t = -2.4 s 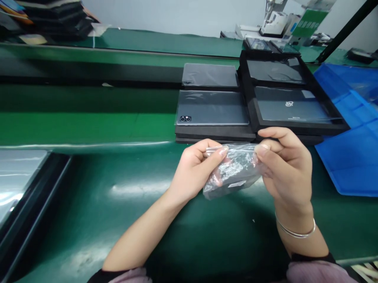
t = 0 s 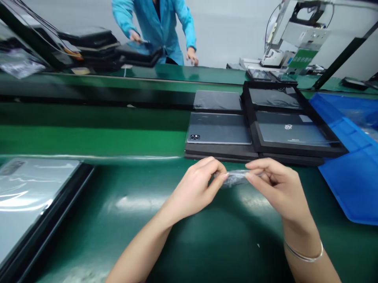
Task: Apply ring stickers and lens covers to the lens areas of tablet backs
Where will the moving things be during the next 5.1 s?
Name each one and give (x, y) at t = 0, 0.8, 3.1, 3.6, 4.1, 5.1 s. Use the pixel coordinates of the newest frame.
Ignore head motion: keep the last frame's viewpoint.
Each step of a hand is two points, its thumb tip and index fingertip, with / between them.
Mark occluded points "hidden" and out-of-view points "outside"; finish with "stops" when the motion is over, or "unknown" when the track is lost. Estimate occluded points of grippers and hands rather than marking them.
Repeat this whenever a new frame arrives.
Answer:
small clear plastic bag of parts: (236, 178) (231, 197) (337, 238) (273, 202) (271, 198) outside
left hand: (228, 175)/(226, 181) (231, 186)/(227, 193) (367, 105)/outside (257, 215)/(278, 212) (258, 192)/(265, 188) (320, 202)/(311, 209)
right hand: (247, 176)/(244, 169) (249, 183)/(248, 180) unknown

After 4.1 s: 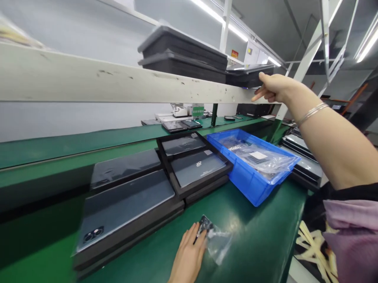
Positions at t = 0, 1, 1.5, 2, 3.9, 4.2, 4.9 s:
small clear plastic bag of parts: (214, 239) (268, 170) (264, 168) hidden hidden hidden hidden
left hand: (201, 244)/(207, 232) (231, 219)/(233, 228) (226, 233)/(226, 244) (226, 234)/(227, 244) unknown
right hand: (285, 76)/(269, 93) (279, 169)/(274, 172) (261, 179)/(264, 179) unknown

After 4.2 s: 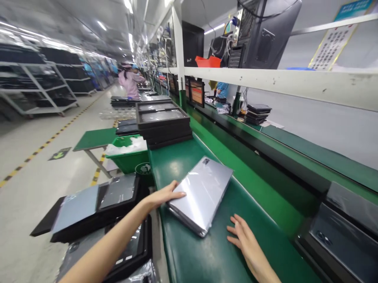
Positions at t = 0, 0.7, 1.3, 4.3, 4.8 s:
stack of silver tablets in film: (201, 194) (249, 210) outside outside outside
left hand: (185, 193)/(181, 190) (225, 203)/(218, 199) (332, 193)/(324, 188) outside outside
right hand: (237, 223)/(233, 215) (276, 225)/(266, 215) outside/(376, 206) unknown

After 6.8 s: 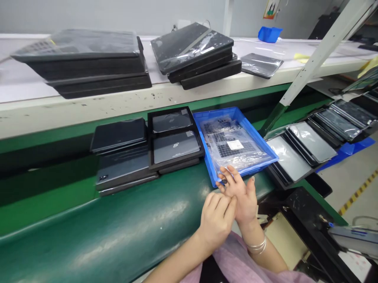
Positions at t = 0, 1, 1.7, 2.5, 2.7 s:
left hand: (235, 203)/(239, 202) (237, 196)/(238, 201) (208, 183)/(206, 175) (219, 174)/(216, 171) unknown
right hand: (253, 176)/(229, 168) (257, 169)/(235, 165) (257, 179)/(252, 176) (275, 167)/(277, 167) (271, 163)/(271, 164)

